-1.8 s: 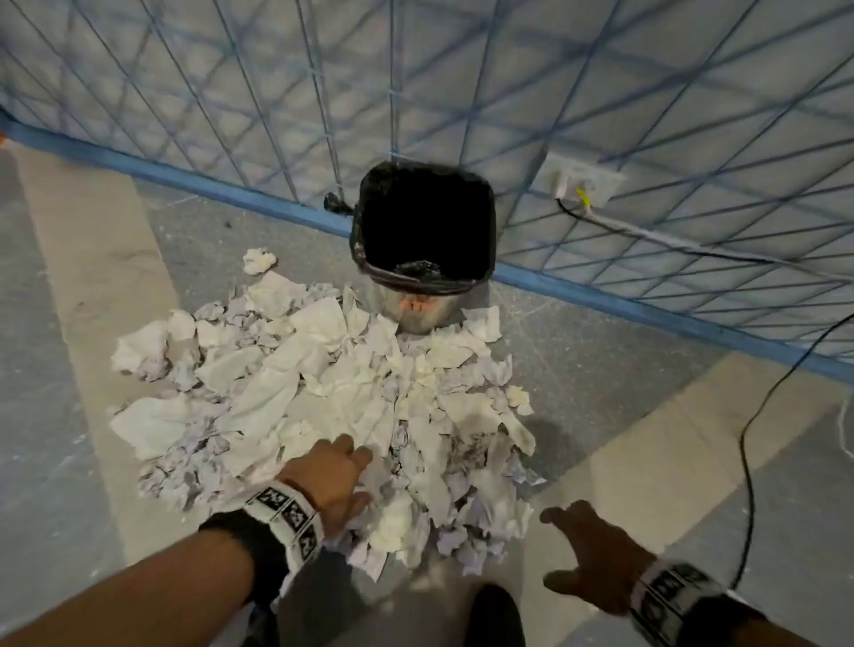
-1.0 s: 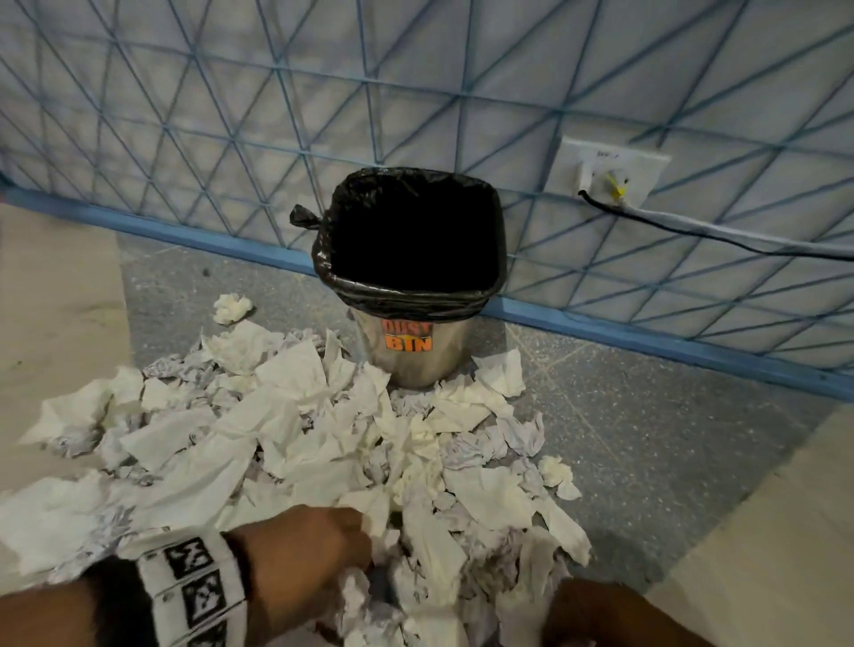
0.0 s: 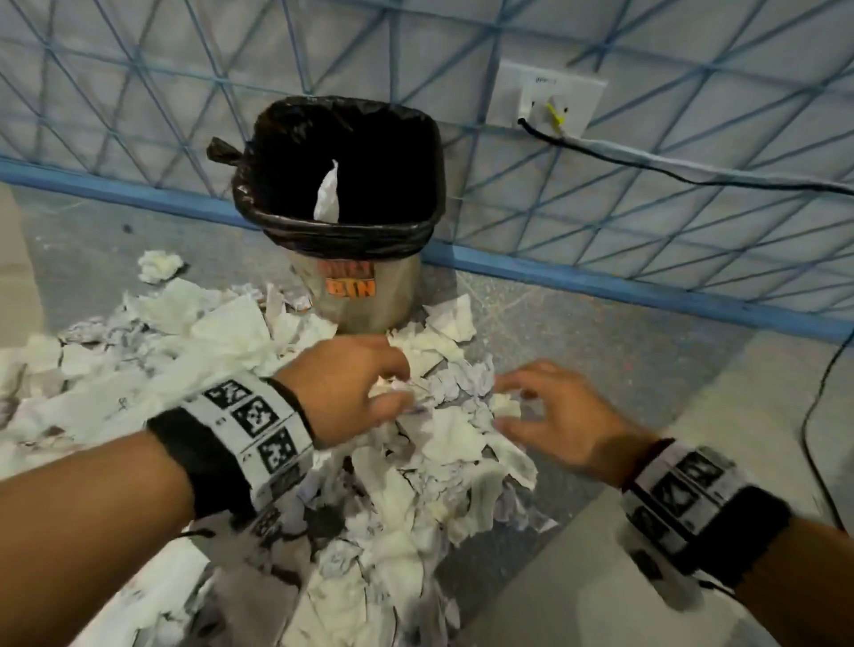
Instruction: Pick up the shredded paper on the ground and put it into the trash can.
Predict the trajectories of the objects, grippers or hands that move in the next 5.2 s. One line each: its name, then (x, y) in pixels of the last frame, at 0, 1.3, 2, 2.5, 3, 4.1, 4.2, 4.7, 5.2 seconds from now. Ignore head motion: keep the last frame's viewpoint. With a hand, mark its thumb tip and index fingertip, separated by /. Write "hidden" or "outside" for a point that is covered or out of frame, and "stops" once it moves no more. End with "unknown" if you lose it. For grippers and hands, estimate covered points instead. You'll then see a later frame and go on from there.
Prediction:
crumpled white paper bunch: (447, 434) (447, 434) (447, 434) (430, 479) (332, 104) hidden hidden hidden hidden
crumpled white paper scrap: (514, 458) (514, 458) (514, 458) (504, 475) (423, 108) hidden hidden hidden hidden
crumpled paper bunch: hidden hidden hidden hidden hidden (388, 515) (382, 504) (331, 93) hidden
crumpled lilac paper wad: hidden hidden hidden (458, 375) (458, 375) (443, 430) (444, 424) (415, 87) hidden
left hand: (421, 398)/(413, 373) (322, 124)/(314, 86) (469, 526)/(472, 460) (404, 516)/(428, 495) (341, 153)/(352, 101) (378, 509)/(391, 477) (379, 499)/(398, 473) (339, 77)/(301, 41) (426, 382)/(416, 370)
right hand: (491, 423)/(489, 388) (359, 129)/(386, 145) (496, 452)/(484, 408) (490, 473)/(484, 473) (410, 56)/(417, 52) (456, 426)/(457, 422) (455, 419)/(455, 416) (409, 90)/(425, 98) (468, 357)/(463, 342)

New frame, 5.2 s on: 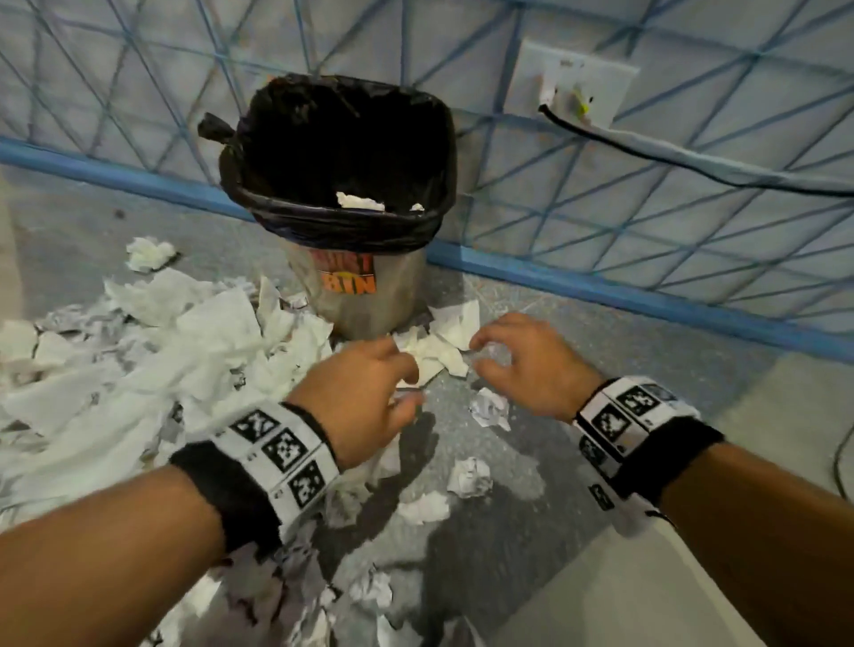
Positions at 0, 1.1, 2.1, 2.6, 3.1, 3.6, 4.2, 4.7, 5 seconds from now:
cream torn paper bunch: (371, 437) (371, 437) (371, 437) (363, 445) (373, 323) (332, 170) stops
left hand: (426, 390)/(415, 376) (351, 533)/(356, 516) (292, 98)/(276, 81) (336, 464)/(338, 427) (301, 349)/(309, 332) (323, 98)/(313, 71) (233, 458)/(238, 428) outside outside
right hand: (473, 365)/(468, 348) outside (408, 124)/(435, 91) (374, 491)/(375, 441) (418, 348)/(432, 337) (381, 118)/(405, 77) (347, 449)/(355, 429) outside outside

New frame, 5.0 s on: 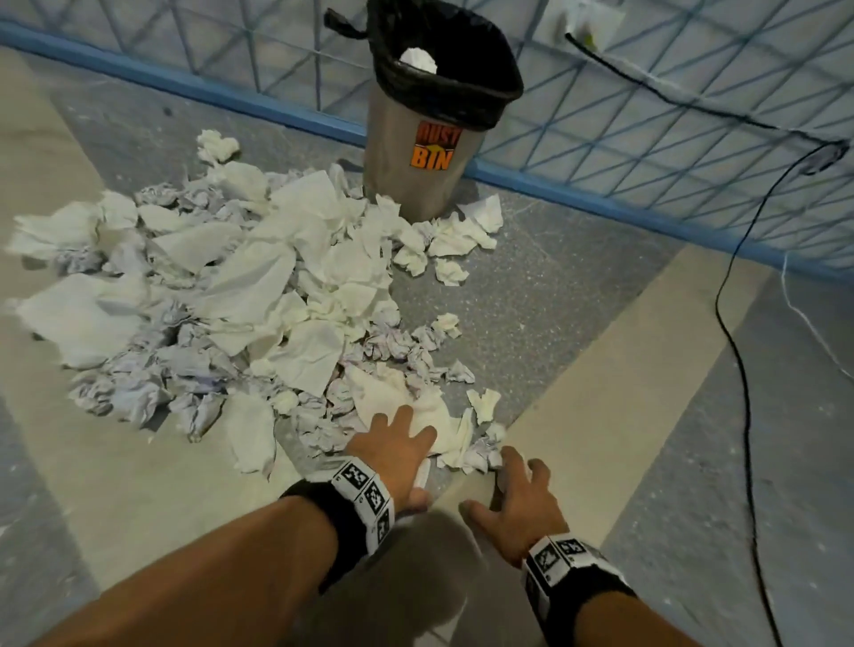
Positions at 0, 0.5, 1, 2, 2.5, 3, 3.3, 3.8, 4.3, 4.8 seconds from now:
white paper scrap bunch: (430, 416) (432, 423) (424, 154) (448, 67) (448, 67) (448, 67) (448, 67) (448, 67) hidden hidden
torn white paper bunch: hidden hidden (430, 440) (430, 440) (430, 440) (441, 430) (456, 419) (450, 350) (442, 41) (469, 71)
crumpled lilac paper wad: hidden hidden hidden hidden (500, 417) (480, 403) (482, 394) (539, 164) hidden hidden
left hand: (429, 500)/(431, 438) (404, 451)/(411, 437) (409, 158)/(416, 145) (469, 206)/(455, 210) (447, 415)/(446, 382) (445, 434)/(443, 392) (453, 415)/(469, 382) (455, 315)/(467, 316) (462, 8)/outside (431, 359)/(421, 318)
right hand: (465, 506)/(504, 451) (490, 450)/(494, 456) (523, 195)/(535, 202) (512, 254)/(506, 261) (510, 468)/(480, 426) (477, 427)/(469, 394) (481, 400)/(481, 402) (519, 166)/(522, 166) outside/(504, 7) (446, 356)/(434, 308)

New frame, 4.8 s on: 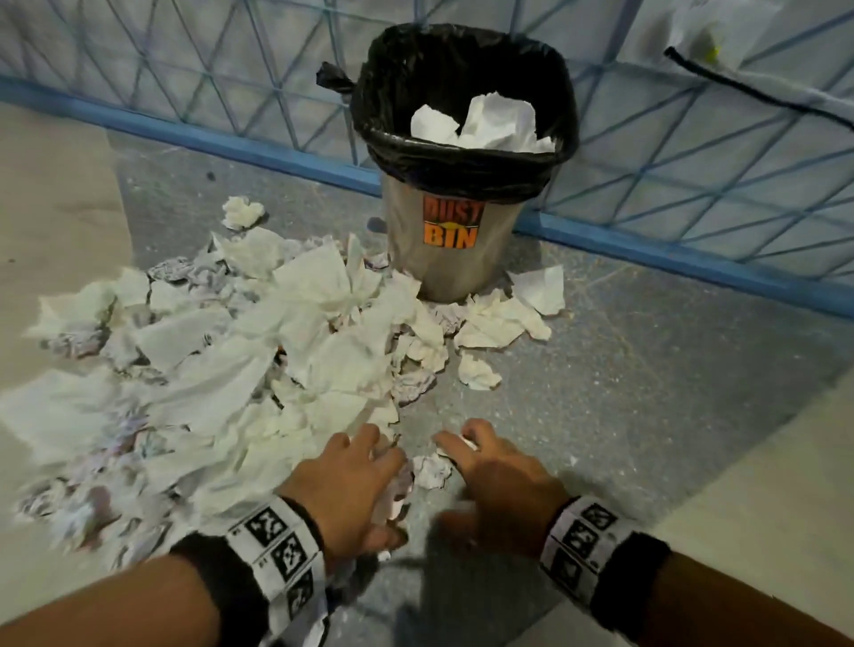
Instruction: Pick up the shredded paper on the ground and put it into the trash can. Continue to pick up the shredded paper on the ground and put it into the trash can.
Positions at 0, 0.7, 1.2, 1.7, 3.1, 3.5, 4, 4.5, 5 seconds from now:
crumpled white paper bunch: (395, 496) (371, 460) outside (470, 59) hidden hidden hidden hidden hidden
small crumpled paper wad: (432, 470) (470, 412) outside hidden hidden hidden hidden hidden hidden
cream paper scrap bunch: hidden hidden hidden hidden (442, 342) outside hidden hidden hidden
large crumpled white paper bunch: (510, 312) (510, 312) (510, 312) (510, 312) (526, 279) outside (467, 119) stops
torn white paper bunch: hidden hidden hidden hidden hidden hidden hidden (287, 577) (337, 558)
small crumpled paper scrap: hidden hidden hidden hidden hidden hidden hidden (368, 525) (377, 507)
left hand: (401, 530)/(406, 455) (356, 458)/(370, 440) outside outside (422, 357)/(453, 332) outside (338, 155)/(322, 139) (277, 620)/(296, 516) (331, 590)/(312, 560)
right hand: (434, 518)/(433, 436) (456, 431)/(446, 380) outside outside (549, 287)/(547, 287) outside (484, 54)/(484, 27) (367, 570)/(341, 506) (377, 513)/(360, 503)

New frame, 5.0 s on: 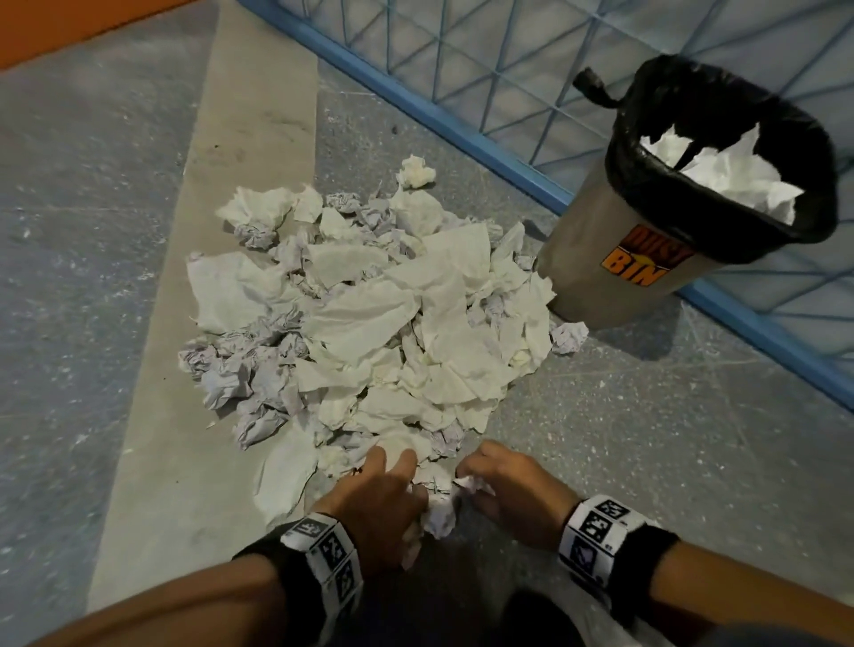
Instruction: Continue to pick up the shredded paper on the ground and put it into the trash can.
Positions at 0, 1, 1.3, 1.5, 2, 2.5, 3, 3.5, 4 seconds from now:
torn white paper bunch: (416, 514) (737, 54) (681, 81) (665, 114) stops
small crumpled paper scrap: (470, 486) outside hidden hidden hidden hidden hidden hidden hidden
crumpled white paper bunch: hidden hidden hidden hidden hidden (395, 504) (523, 277) (721, 150) (721, 150)
small lilac paper ball: hidden hidden hidden hidden (460, 508) (424, 490) (670, 256) (754, 159) (754, 159)
left hand: (410, 540)/(394, 506) (813, 148)/(756, 120) (778, 104)/(756, 86) (612, 144)/(594, 135) (380, 475)/(397, 418) (374, 515)/(384, 477) (510, 300)/(534, 252) (767, 99)/(765, 20) (390, 365)/(391, 325)
right hand: (470, 491)/(454, 476) outside (823, 84)/(837, 65) outside (470, 398)/(484, 375) (413, 496)/(422, 466) (636, 280)/(624, 260) (832, 91)/(817, 116) (502, 374)/(493, 332)

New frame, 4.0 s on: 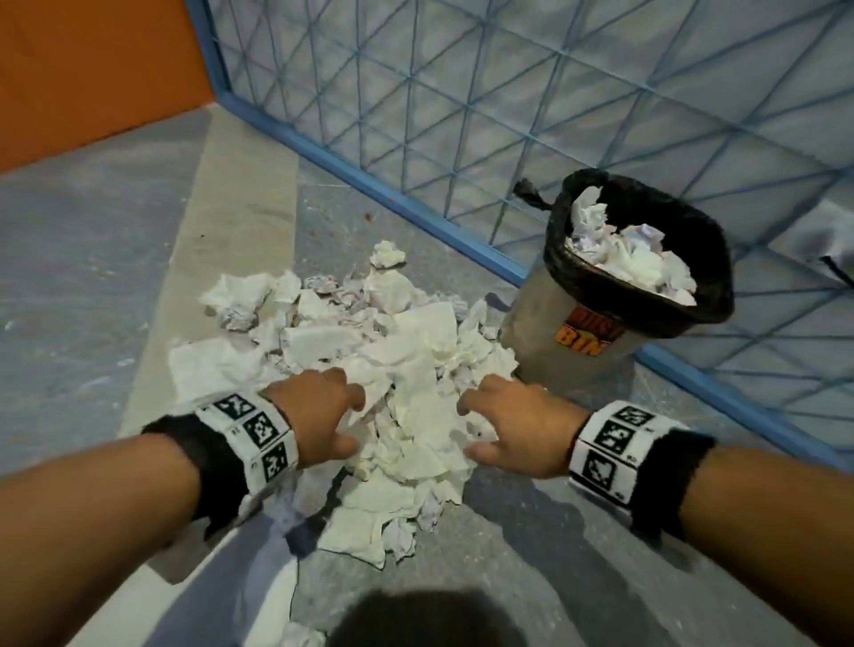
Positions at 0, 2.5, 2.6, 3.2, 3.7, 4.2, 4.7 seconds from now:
crumpled white paper scrap: hidden (505, 404) (505, 404) (486, 421) (707, 253) (659, 278) (727, 272)
small crumpled paper wad: hidden hidden hidden (445, 483) (554, 312) (627, 260) (613, 256)
left hand: (361, 445)/(362, 405) (499, 317)/(483, 307) (481, 440)/(468, 398) (454, 521)/(460, 512) (569, 335)/(593, 314) (636, 248)/(624, 231) (655, 189)/(637, 177)
right hand: (465, 450)/(458, 408) (539, 365)/(534, 355) (514, 409)/(516, 376) (497, 433)/(494, 427) (697, 273)/(702, 259) (655, 274)/(640, 270) (714, 217)/(706, 195)

